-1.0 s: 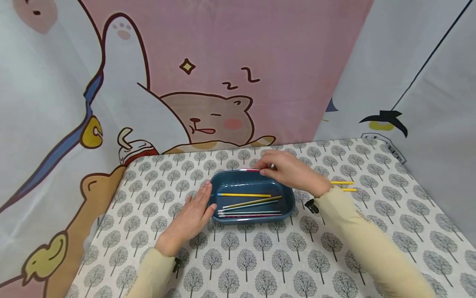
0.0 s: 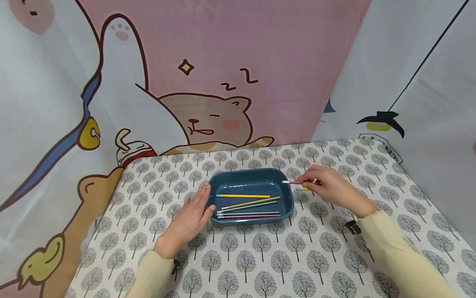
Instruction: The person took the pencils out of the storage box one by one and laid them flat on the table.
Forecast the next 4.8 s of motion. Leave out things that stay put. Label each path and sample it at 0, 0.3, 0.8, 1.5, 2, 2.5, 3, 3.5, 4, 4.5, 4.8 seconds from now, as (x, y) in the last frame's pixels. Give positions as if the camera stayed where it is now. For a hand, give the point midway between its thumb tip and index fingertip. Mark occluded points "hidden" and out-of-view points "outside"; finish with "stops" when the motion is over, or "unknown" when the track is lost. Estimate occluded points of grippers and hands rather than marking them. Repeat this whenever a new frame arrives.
red pencil with white eraser: (309, 184) (318, 186) (324, 190) (326, 193) stops
right hand: (306, 184) (313, 186) (322, 191) (320, 194) (320, 195) (319, 196) (320, 196) (321, 192) (318, 181) (301, 174) (285, 173)

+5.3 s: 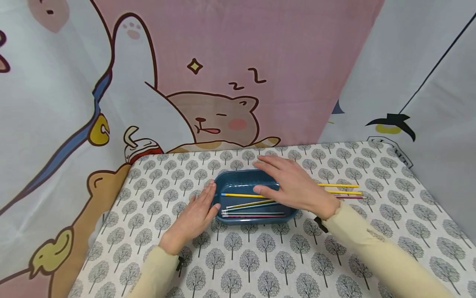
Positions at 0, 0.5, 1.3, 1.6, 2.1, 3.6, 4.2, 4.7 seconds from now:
right hand: (260, 177) (238, 182) (231, 190) (231, 190) (235, 195) (243, 199) (243, 196) (243, 189)

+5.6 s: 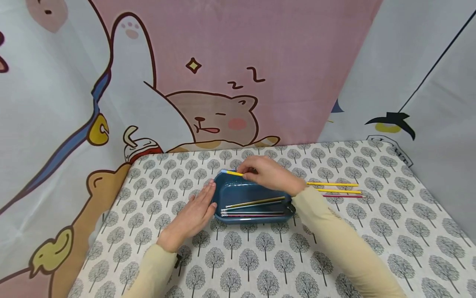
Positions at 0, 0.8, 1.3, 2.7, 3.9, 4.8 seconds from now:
yellow pencil with blue eraser: (249, 176) (264, 171) (280, 173) (317, 186) (329, 195) (332, 199)
right hand: (245, 176) (263, 172) (280, 173) (315, 185) (329, 196) (328, 201)

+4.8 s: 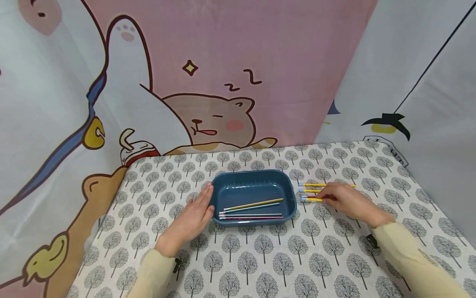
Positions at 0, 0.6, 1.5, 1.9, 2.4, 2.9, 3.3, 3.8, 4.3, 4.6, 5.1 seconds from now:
right hand: (325, 202) (327, 202) (326, 203) (326, 203) (328, 193) (319, 185) (302, 183) (278, 184) (254, 188) (245, 191) (238, 198)

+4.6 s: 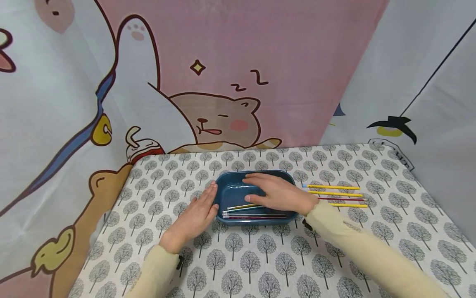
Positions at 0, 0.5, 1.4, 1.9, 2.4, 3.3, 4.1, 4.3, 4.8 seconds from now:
yellow and black striped pencil: (257, 204) (257, 204) (257, 204) (257, 204) (257, 204) (258, 199) (264, 189) (270, 187) (288, 185)
right hand: (249, 190) (242, 197) (245, 205) (247, 208) (249, 209) (250, 200) (258, 189) (264, 187) (283, 185)

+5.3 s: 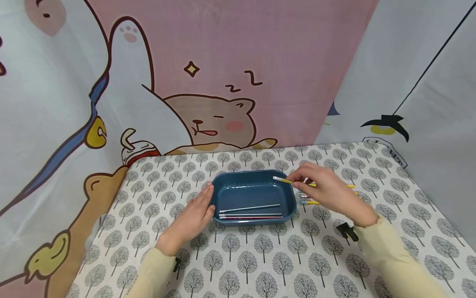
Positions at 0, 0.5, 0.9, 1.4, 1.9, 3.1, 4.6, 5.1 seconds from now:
yellow and black striped pencil: (300, 185) (319, 189) (326, 193) (329, 199) (332, 206) (333, 210) (333, 210) hidden
right hand: (297, 184) (314, 187) (322, 195) (329, 201) (328, 206) (325, 210) (324, 196) (301, 187)

